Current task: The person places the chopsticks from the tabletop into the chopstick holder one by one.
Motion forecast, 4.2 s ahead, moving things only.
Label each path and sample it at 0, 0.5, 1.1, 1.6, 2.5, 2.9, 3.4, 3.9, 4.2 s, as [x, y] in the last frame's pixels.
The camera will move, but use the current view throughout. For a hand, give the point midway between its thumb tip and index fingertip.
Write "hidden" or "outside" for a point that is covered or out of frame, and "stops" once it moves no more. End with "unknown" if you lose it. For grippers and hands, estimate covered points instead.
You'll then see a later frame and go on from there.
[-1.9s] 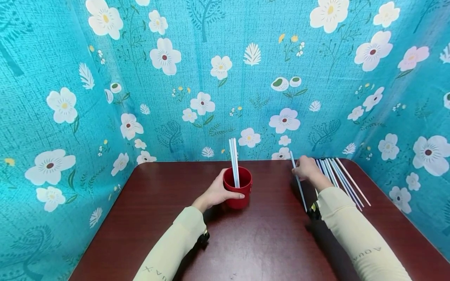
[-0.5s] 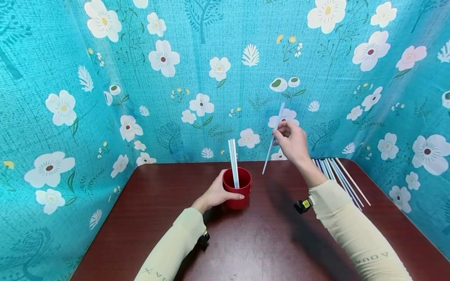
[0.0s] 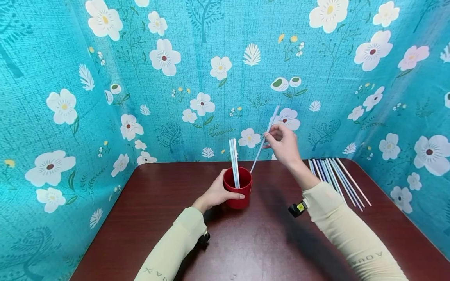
light blue chopstick: [264, 139] [264, 137] [256, 149] [251, 158] [243, 165] [242, 167] [231, 167] hidden hidden
right hand: [270, 132] [269, 131] [263, 142] [258, 150] [247, 158] [245, 162] [239, 167] [243, 164] [249, 161]

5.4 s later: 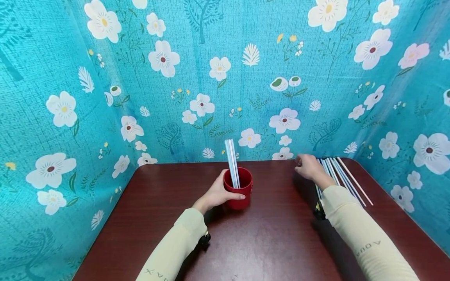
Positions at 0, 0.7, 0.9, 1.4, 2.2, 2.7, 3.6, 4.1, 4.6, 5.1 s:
pale greenish-white chopstick: [317, 188] [317, 185] [315, 185] [314, 183] [308, 184] [306, 185] [301, 185] [295, 180] [287, 167] [279, 155]
right hand: [300, 165] [317, 171] [317, 173] [315, 175] [307, 179] [306, 181] [301, 177] [295, 168] [290, 158] [282, 147]

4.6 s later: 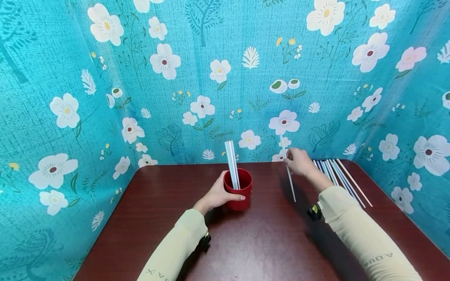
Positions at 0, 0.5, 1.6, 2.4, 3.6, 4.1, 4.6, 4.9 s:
pale greenish-white chopstick: [288, 168] [279, 155] [265, 138] [253, 155] [245, 167] [241, 167] [236, 167] hidden
right hand: [290, 159] [282, 149] [269, 134] [258, 149] [248, 164] [244, 167] [244, 167] [251, 163]

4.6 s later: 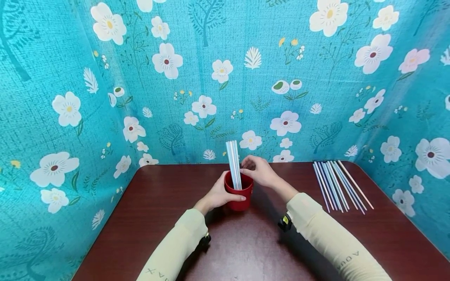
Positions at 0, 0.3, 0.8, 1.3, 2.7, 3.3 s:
right hand: [245, 168] [252, 164] [271, 156] [290, 155] [321, 175] [317, 177]

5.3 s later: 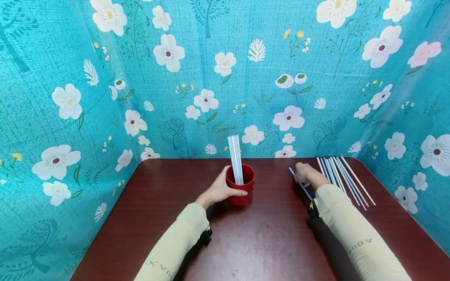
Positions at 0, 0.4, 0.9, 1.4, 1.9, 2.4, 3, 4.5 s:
periwinkle blue chopstick: [304, 189] [304, 191] [305, 190] [306, 190] [294, 170] [285, 150] [276, 134] [255, 156]
right hand: [303, 177] [303, 181] [302, 184] [301, 175] [295, 153] [291, 133] [285, 121] [261, 144]

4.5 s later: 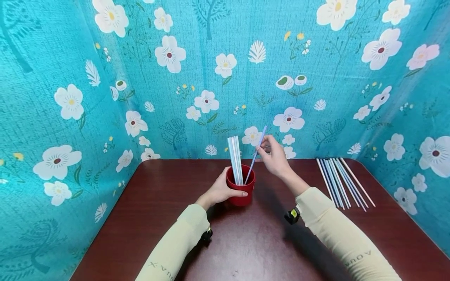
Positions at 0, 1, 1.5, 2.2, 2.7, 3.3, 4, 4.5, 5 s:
periwinkle blue chopstick: [255, 157] [250, 161] [248, 163] [245, 164] [243, 164] [239, 163] hidden hidden hidden
right hand: [262, 145] [254, 153] [251, 155] [247, 154] [245, 156] [245, 158] [276, 150] [302, 160] [319, 170]

